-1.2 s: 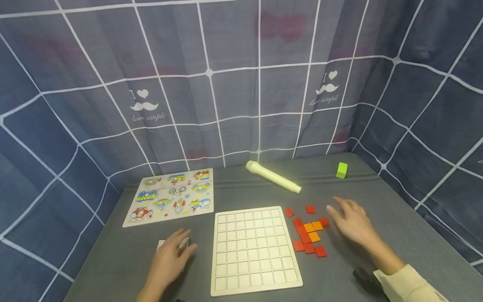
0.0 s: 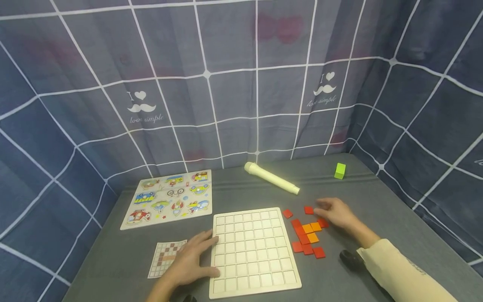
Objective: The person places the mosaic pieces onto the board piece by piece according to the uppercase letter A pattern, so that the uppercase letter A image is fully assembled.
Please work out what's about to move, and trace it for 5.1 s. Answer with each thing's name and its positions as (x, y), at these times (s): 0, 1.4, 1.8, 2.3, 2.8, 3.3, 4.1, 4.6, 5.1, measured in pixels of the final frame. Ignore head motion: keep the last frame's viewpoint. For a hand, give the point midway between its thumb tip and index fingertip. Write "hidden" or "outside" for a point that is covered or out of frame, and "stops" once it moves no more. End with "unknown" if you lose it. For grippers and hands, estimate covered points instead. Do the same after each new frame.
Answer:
red square mosaic tile: (309, 211) (309, 210) (309, 210) (306, 206) (279, 208) (253, 216) (248, 217) stops
right hand: (315, 209) (310, 214) (311, 213) (306, 210) (279, 211) (252, 218) (247, 219) stops

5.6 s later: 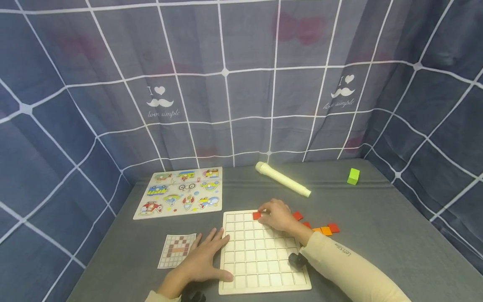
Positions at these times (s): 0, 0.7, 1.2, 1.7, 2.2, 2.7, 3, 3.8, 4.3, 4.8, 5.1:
red square mosaic tile: (298, 216) (298, 216) (298, 216) (298, 216) (298, 216) (298, 216) (298, 216) (296, 215) (296, 211) (292, 208) (287, 209)
right hand: (256, 218) (256, 218) (256, 218) (259, 215) (293, 204) (307, 209) (299, 212) (297, 217) (297, 213) (292, 210) (288, 212)

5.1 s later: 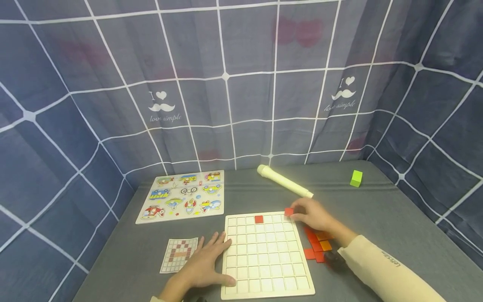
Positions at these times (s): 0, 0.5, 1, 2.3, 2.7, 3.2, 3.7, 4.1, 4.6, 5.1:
red square mosaic tile: (289, 212) (264, 222) (252, 228) stops
right hand: (290, 215) (264, 225) (251, 232) (250, 232) (252, 228) (300, 217) (312, 232) (309, 231) (309, 228) (309, 224)

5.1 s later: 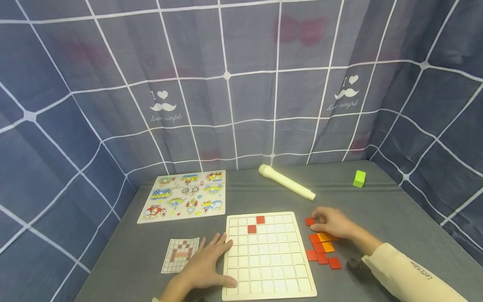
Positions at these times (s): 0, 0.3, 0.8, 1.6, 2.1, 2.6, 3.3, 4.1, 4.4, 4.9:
red square mosaic tile: (310, 221) (310, 222) (310, 222) (289, 223) (275, 228) (272, 229) stops
right hand: (311, 225) (312, 225) (312, 225) (289, 228) (276, 232) (272, 233) stops

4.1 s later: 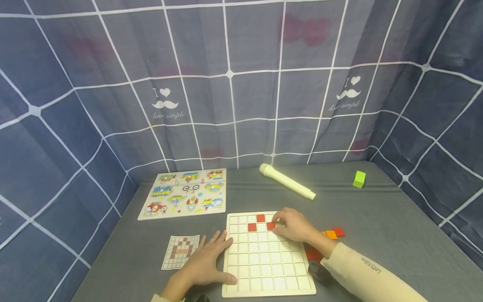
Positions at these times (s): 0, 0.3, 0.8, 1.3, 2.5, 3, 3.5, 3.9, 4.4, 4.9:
right hand: (272, 230) (271, 230) (270, 229) (269, 230) (270, 229) (271, 229) (272, 229) (277, 226) (332, 227) (338, 236)

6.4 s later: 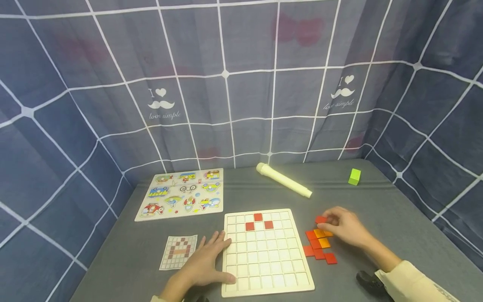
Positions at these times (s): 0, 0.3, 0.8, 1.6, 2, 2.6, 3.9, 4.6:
red square mosaic tile: (321, 220) (312, 221) (295, 224) (286, 226) (279, 227) (250, 232) (241, 236) (241, 237)
right hand: (322, 224) (313, 224) (295, 229) (286, 233) (279, 233) (249, 238) (240, 242) (240, 242)

